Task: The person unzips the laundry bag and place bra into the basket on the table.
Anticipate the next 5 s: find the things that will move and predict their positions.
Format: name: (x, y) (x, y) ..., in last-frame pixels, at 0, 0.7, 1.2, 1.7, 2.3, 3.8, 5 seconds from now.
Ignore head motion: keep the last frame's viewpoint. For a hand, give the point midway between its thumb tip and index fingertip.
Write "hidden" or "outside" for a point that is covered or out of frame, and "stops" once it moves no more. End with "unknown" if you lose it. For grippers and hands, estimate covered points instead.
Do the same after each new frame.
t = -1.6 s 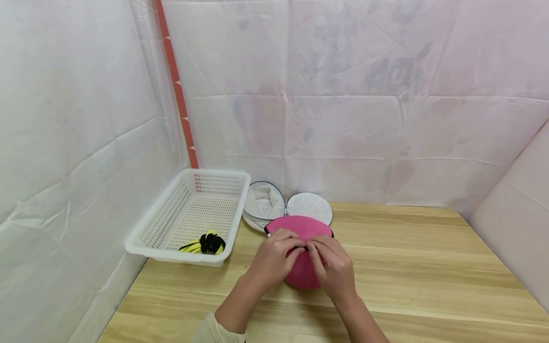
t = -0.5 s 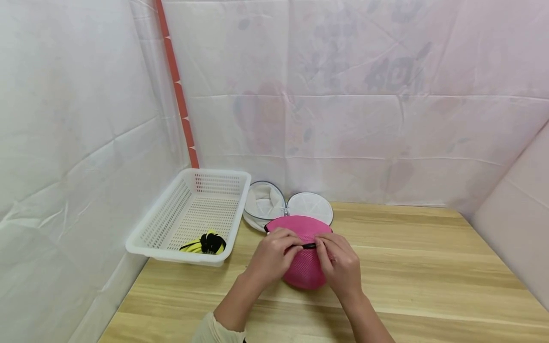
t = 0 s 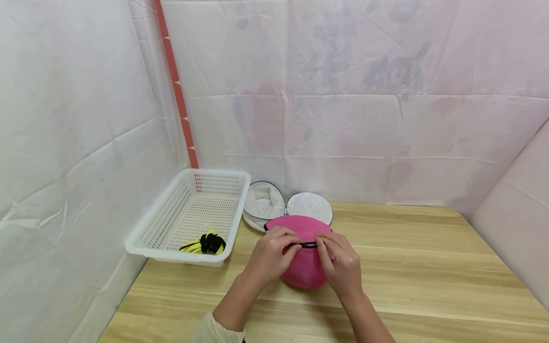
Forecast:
right hand: (326, 242) (315, 249) (317, 247) (323, 244) (319, 246) (318, 247) (326, 242)

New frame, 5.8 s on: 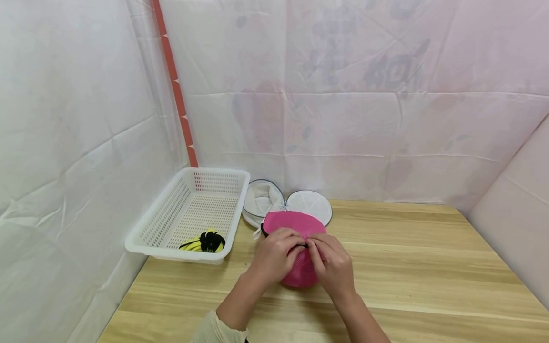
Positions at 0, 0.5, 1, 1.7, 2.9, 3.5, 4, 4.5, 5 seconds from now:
left hand: (315, 248) (309, 244) (306, 242) (314, 247) (307, 242) (305, 241) (312, 246) stops

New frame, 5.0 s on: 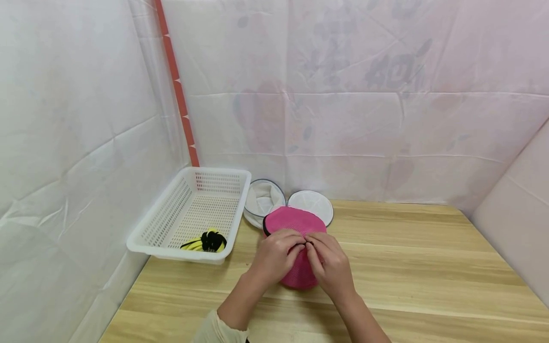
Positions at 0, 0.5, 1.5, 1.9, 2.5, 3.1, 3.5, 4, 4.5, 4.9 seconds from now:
right hand: (316, 244) (319, 245) (325, 241) (321, 243) (320, 245) (329, 240) (327, 240) (320, 244) stops

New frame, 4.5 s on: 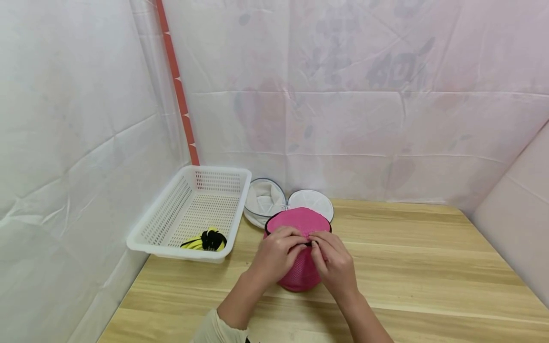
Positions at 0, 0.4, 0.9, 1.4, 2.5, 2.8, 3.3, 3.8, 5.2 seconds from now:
right hand: (321, 244) (324, 243) (327, 241) (326, 241) (321, 244) (325, 243) (331, 239) (334, 238) (324, 244)

